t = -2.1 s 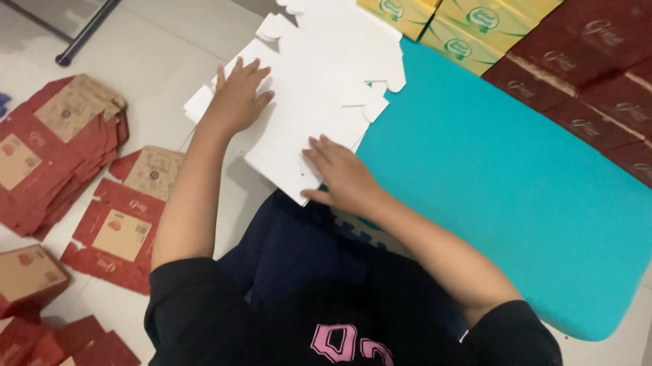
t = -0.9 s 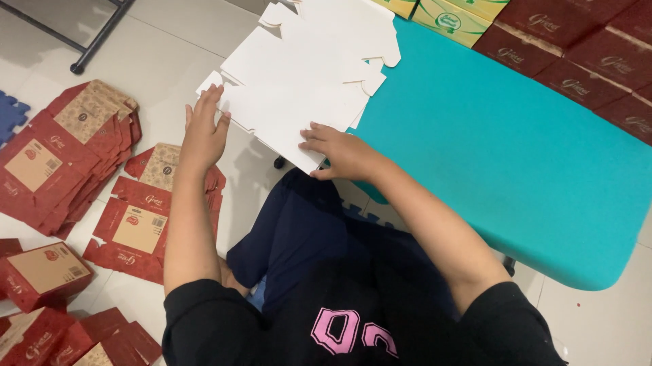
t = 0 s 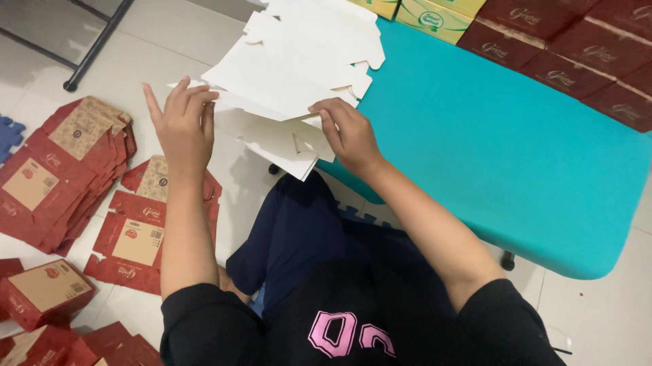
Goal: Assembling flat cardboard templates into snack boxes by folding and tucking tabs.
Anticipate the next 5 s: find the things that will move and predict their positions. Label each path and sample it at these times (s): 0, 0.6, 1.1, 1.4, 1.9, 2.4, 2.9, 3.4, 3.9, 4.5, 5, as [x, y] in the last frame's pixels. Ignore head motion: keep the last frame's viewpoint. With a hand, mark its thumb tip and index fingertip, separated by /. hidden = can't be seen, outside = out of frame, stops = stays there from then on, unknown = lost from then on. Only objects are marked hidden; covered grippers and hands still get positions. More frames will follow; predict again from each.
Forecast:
white and yellow cardboard box template: [295, 69] [484, 154] [504, 155] [493, 148] [485, 150] [490, 148] [504, 154] [497, 156] [491, 154] [496, 152] [498, 158]
left hand: [212, 97]/[217, 97] [436, 201]/[436, 196] [459, 176]/[464, 164] [439, 238]/[463, 201] [442, 244]/[450, 204] [427, 229]/[426, 193] [471, 238]/[490, 214] [479, 230]/[473, 183] [464, 231]/[459, 185] [451, 209]/[439, 173] [449, 180]/[441, 146]
right hand: [323, 113]/[312, 112] [557, 232]/[546, 234] [479, 227]/[483, 207] [470, 214]/[474, 193] [500, 227]/[496, 215] [496, 220]/[491, 208] [526, 219]/[520, 208] [532, 152]/[526, 142] [501, 203]/[497, 197] [467, 192]/[464, 180] [511, 205]/[530, 189]

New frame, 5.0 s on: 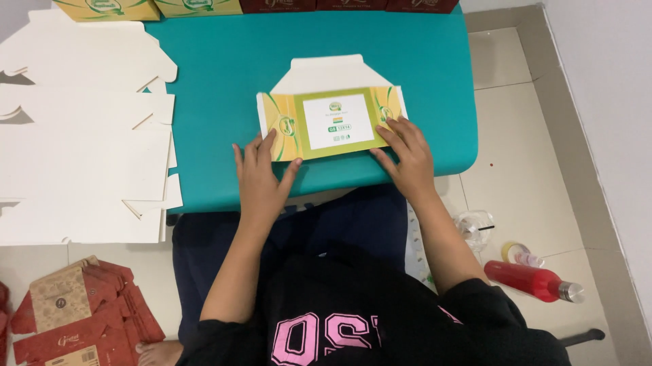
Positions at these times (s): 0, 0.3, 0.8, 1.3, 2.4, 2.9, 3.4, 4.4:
white and yellow cardboard box template: [332, 114] [336, 115] [329, 99] [330, 99] [331, 94] [334, 92] [334, 92] [326, 94]
left hand: [300, 159]/[274, 131] [296, 141]/[271, 118] [338, 171]/[325, 143] [341, 183]/[310, 155] [330, 184]/[301, 152] [339, 155]/[310, 141] [345, 164]/[318, 146] [342, 192]/[325, 139]
right hand: [371, 148]/[376, 126] [375, 137]/[387, 114] [349, 150]/[346, 139] [390, 141]/[385, 140] [370, 136]/[367, 133] [372, 134]/[367, 131] [371, 135]/[367, 129] [361, 146]/[355, 135]

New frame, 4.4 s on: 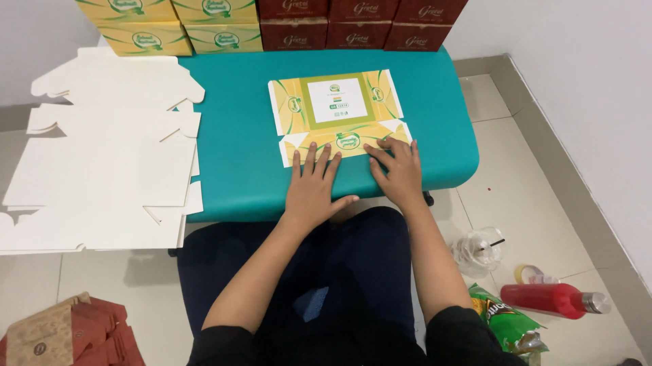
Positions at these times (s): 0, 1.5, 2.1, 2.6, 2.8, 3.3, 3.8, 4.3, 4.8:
white and yellow cardboard box template: [339, 117] [334, 128] [330, 130] [329, 130] [330, 130] [330, 128] stops
left hand: [358, 200]/[340, 155] [256, 179]/[273, 160] [256, 162]/[253, 157] [258, 178]/[257, 160] [260, 178]/[263, 159] [264, 180]/[273, 156] [266, 173]/[259, 159] [289, 175]/[282, 158] [274, 183]/[281, 159]
right hand: [371, 161]/[365, 152] [336, 178]/[320, 166] [268, 174]/[266, 159] [266, 173]/[271, 162] [270, 176]/[271, 161] [298, 197]/[296, 164] [324, 156]/[331, 130] [322, 151]/[325, 151] [330, 162]/[331, 160]

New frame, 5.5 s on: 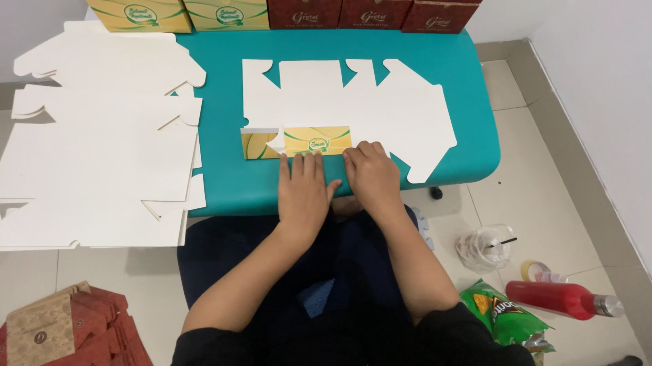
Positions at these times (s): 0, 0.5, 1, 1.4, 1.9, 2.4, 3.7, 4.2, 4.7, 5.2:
left hand: [342, 182]/[315, 157] [356, 190]/[341, 151] [379, 209]/[353, 154] [375, 206]/[362, 151] [370, 202]/[350, 155] [371, 207]/[350, 159] [392, 200]/[376, 147] [397, 203]/[397, 143] [399, 200]/[398, 146] [393, 198]/[394, 148]
right hand: [345, 154]/[348, 157] [367, 196]/[360, 161] [374, 141]/[395, 120] [367, 154]/[371, 152] [379, 158]/[379, 156] [382, 159]/[379, 153] [422, 140]/[426, 139] [405, 155]/[403, 151] [437, 151]/[434, 148] [404, 156]/[404, 148]

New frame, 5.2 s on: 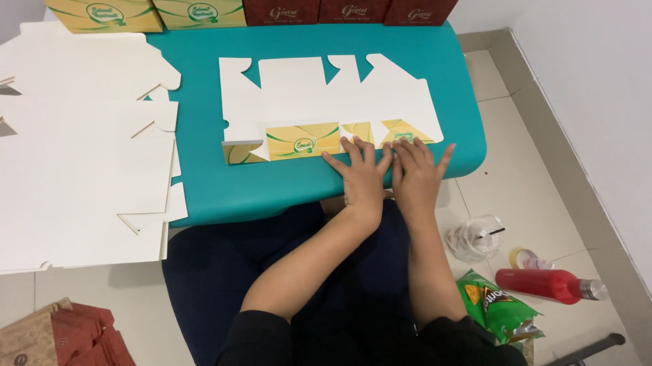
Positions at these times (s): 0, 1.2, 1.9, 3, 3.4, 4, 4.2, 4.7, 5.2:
white and yellow cardboard box template: [327, 112] [329, 112] [334, 105] [336, 103] [331, 115] [341, 117] stops
left hand: [384, 196]/[383, 145] [389, 199]/[385, 147] [399, 180]/[407, 157] [248, 142]/[246, 125] [229, 152]/[223, 130] [248, 157]/[243, 142] [255, 162]/[252, 144] [263, 167]/[263, 139] [280, 163]/[272, 136]
right hand: [393, 154]/[393, 145] [420, 113]/[421, 107] [408, 192]/[415, 172] [316, 164]/[305, 146] [270, 148]/[271, 112] [265, 142]/[267, 135] [264, 146]/[263, 132] [283, 159]/[282, 147] [285, 170]/[283, 149]

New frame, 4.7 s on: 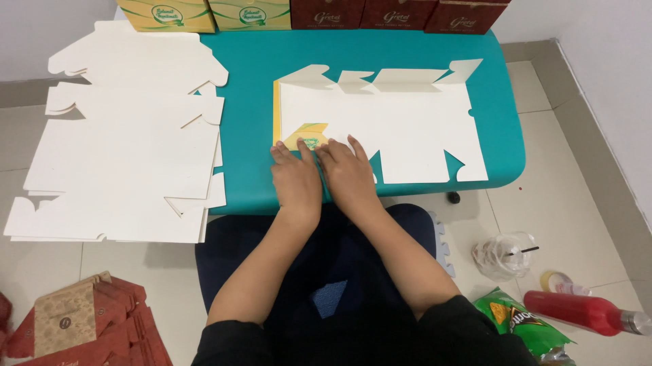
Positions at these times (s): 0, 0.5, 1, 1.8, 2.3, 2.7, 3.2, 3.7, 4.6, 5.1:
left hand: [297, 167]/[298, 141] [313, 164]/[307, 138] [322, 164]/[308, 137] [334, 170]/[324, 141] [337, 171]/[340, 140] [340, 173]/[342, 145] [361, 187]/[342, 147] [399, 214]/[374, 151] [389, 201]/[385, 144] [410, 206]/[379, 145]
right hand: [318, 160]/[317, 149] [320, 171]/[318, 151] [325, 188]/[322, 158] [361, 136]/[379, 106] [351, 153]/[352, 145] [377, 160]/[378, 154] [374, 163]/[375, 151] [394, 196]/[392, 163] [386, 150]/[393, 153] [431, 151]/[433, 149]

